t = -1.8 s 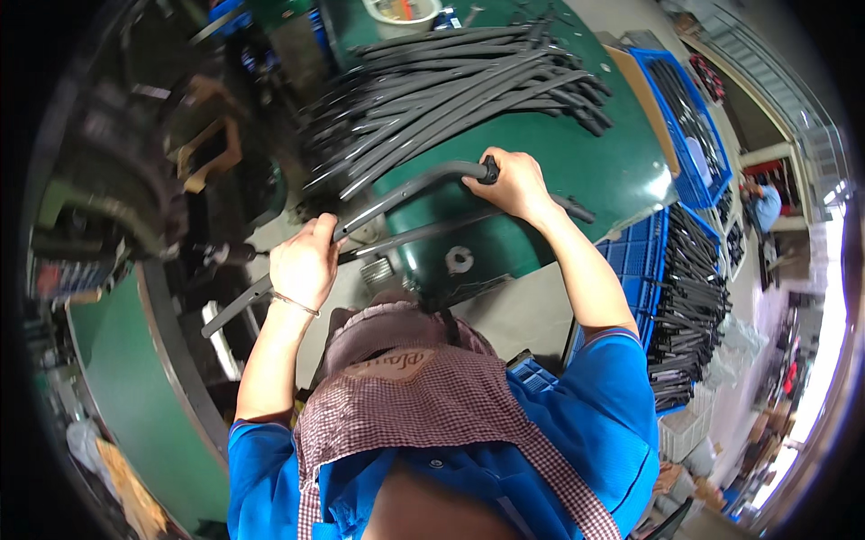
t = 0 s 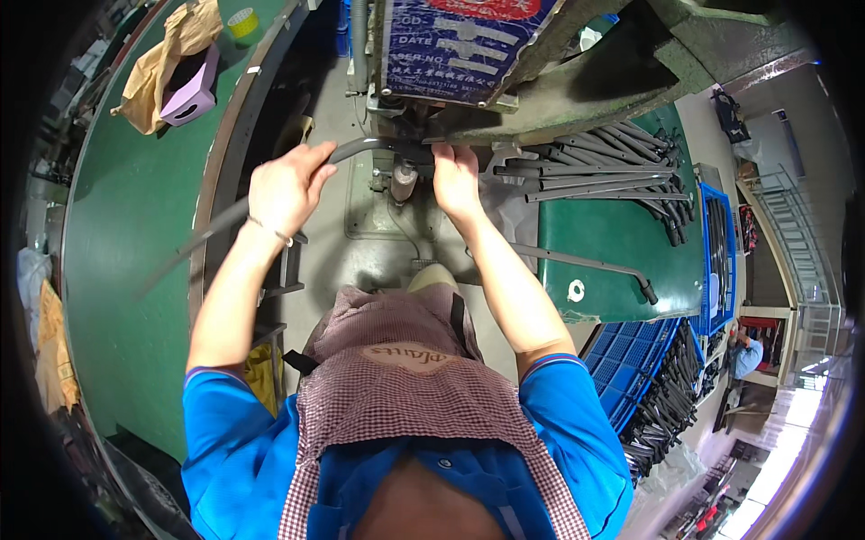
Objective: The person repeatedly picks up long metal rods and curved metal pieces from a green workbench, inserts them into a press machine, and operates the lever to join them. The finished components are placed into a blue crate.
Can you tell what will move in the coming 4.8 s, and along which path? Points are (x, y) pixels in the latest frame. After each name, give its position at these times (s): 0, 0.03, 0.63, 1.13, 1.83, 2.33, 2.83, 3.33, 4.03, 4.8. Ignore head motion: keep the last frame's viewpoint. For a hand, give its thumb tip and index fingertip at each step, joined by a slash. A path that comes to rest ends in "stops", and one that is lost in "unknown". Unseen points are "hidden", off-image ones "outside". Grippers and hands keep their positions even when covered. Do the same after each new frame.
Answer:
bent gray metal rod with black fitting: (264, 197) (264, 201) (268, 211) (310, 207) (575, 243) (562, 239) stops
bent gray metal rod with black fitting: hidden hidden hidden hidden (614, 191) (625, 213) (492, 211) (285, 262) (227, 139) (263, 213)
left hand: (331, 164)/(331, 144) (331, 170)/(330, 149) (331, 179)/(328, 155) (354, 191)/(359, 161) (573, 247)/(584, 236) (600, 245)/(620, 226) (521, 227)/(535, 199) (379, 214)/(381, 183) (335, 133)/(335, 125) (335, 172)/(336, 147)
right hand: (434, 141)/(434, 141) (437, 142)/(432, 141) (430, 145)/(425, 140) (411, 191)/(429, 169) (681, 226)/(692, 223) (693, 225)/(701, 219) (626, 208)/(639, 210) (458, 189)/(456, 168) (432, 126)/(428, 145) (435, 137)/(435, 139)

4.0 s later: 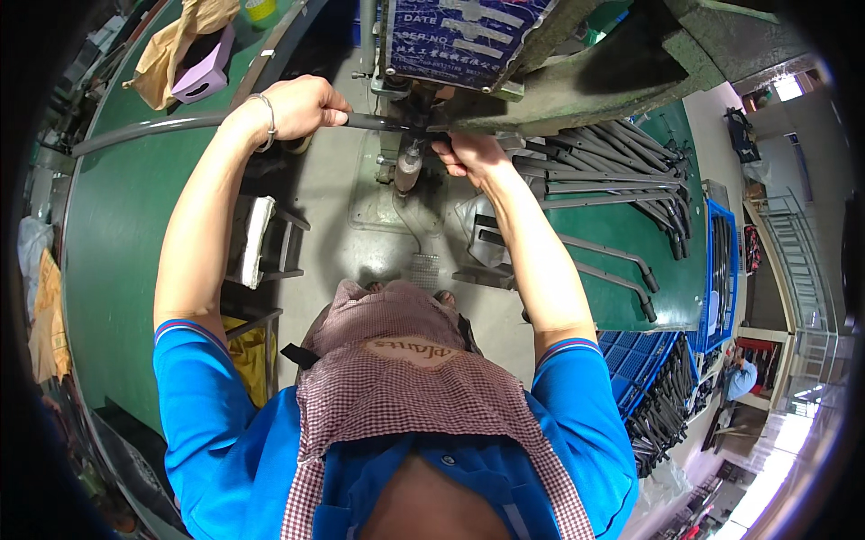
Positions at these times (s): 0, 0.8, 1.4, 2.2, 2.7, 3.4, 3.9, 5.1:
bent gray metal rod with black fitting: (236, 119) (268, 191) (271, 194) (525, 240) (577, 255) stops
bent gray metal rod with black fitting: hidden hidden hidden (601, 189) (591, 196) (471, 207) (319, 245) (242, 109)
left hand: (343, 118)/(344, 110) (340, 156)/(343, 131) (343, 161)/(346, 137) (540, 248)/(556, 231) (599, 236)/(621, 215) (497, 221)/(514, 194) (429, 211)/(427, 183) (364, 109)/(336, 118)
right hand: (441, 118)/(436, 137) (443, 129)/(443, 131) (437, 142)/(438, 143) (618, 265)/(629, 254) (657, 204)/(666, 193) (596, 202)/(609, 203) (466, 195)/(477, 194) (446, 112)/(441, 136)

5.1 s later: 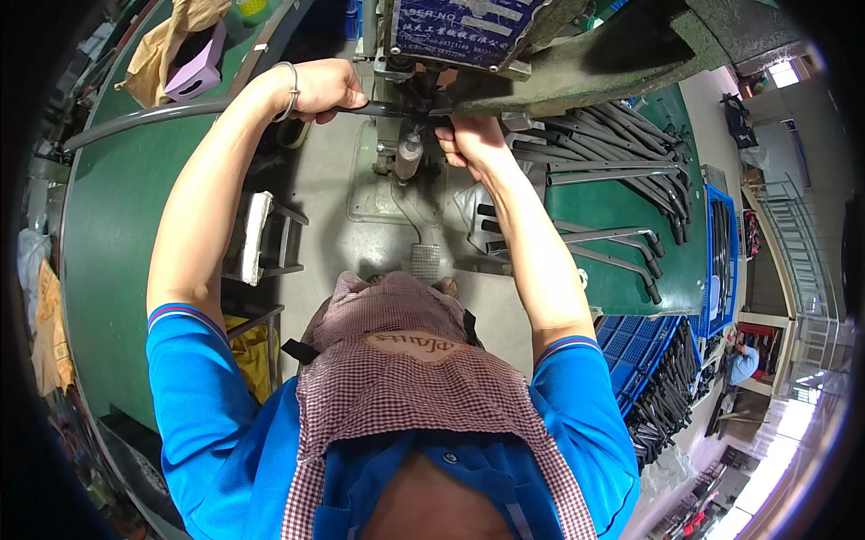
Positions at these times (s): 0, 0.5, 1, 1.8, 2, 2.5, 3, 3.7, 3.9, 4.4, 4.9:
bent gray metal rod with black fitting: (236, 104) (248, 127) (268, 167) (305, 182) (419, 201) (570, 229) stops
bent gray metal rod with black fitting: hidden hidden hidden hidden hidden (608, 169) (607, 163) (427, 199) (352, 225) (242, 145) (242, 100)
left hand: (362, 97)/(334, 107) (365, 110)/(361, 104) (358, 129)/(353, 114) (381, 154)/(387, 128) (438, 210)/(461, 172) (578, 237)/(586, 223) (614, 189)/(632, 157) (428, 215)/(422, 191) (453, 210)/(464, 175) (364, 116)/(359, 106) (372, 103)/(352, 112)
right hand: (445, 98)/(441, 122) (447, 112)/(440, 130) (443, 118)/(438, 133) (431, 171)/(451, 158) (545, 210)/(560, 198) (674, 197)/(679, 188) (662, 183)/(669, 171) (558, 189)/(569, 188) (472, 211)/(488, 186) (438, 113)/(434, 126) (451, 105)/(440, 115)

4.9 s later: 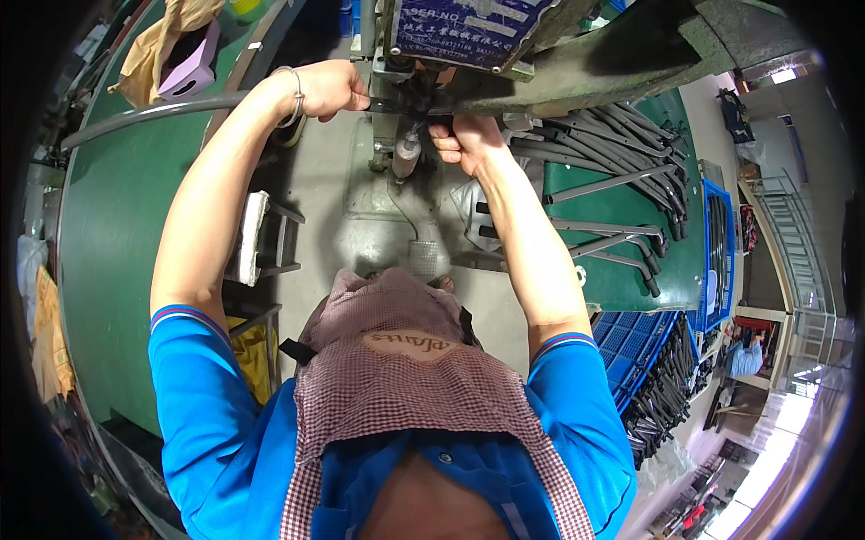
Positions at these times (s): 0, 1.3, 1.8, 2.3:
bent gray metal rod with black fitting: (236, 100) (268, 179) (336, 201) (571, 211)
left hand: (369, 100)/(349, 110) (359, 136)/(353, 122) (408, 189)/(430, 148) (575, 218)/(586, 204)
right hand: (449, 102)/(439, 112) (428, 131)/(428, 114) (472, 184)/(490, 168) (670, 220)/(678, 212)

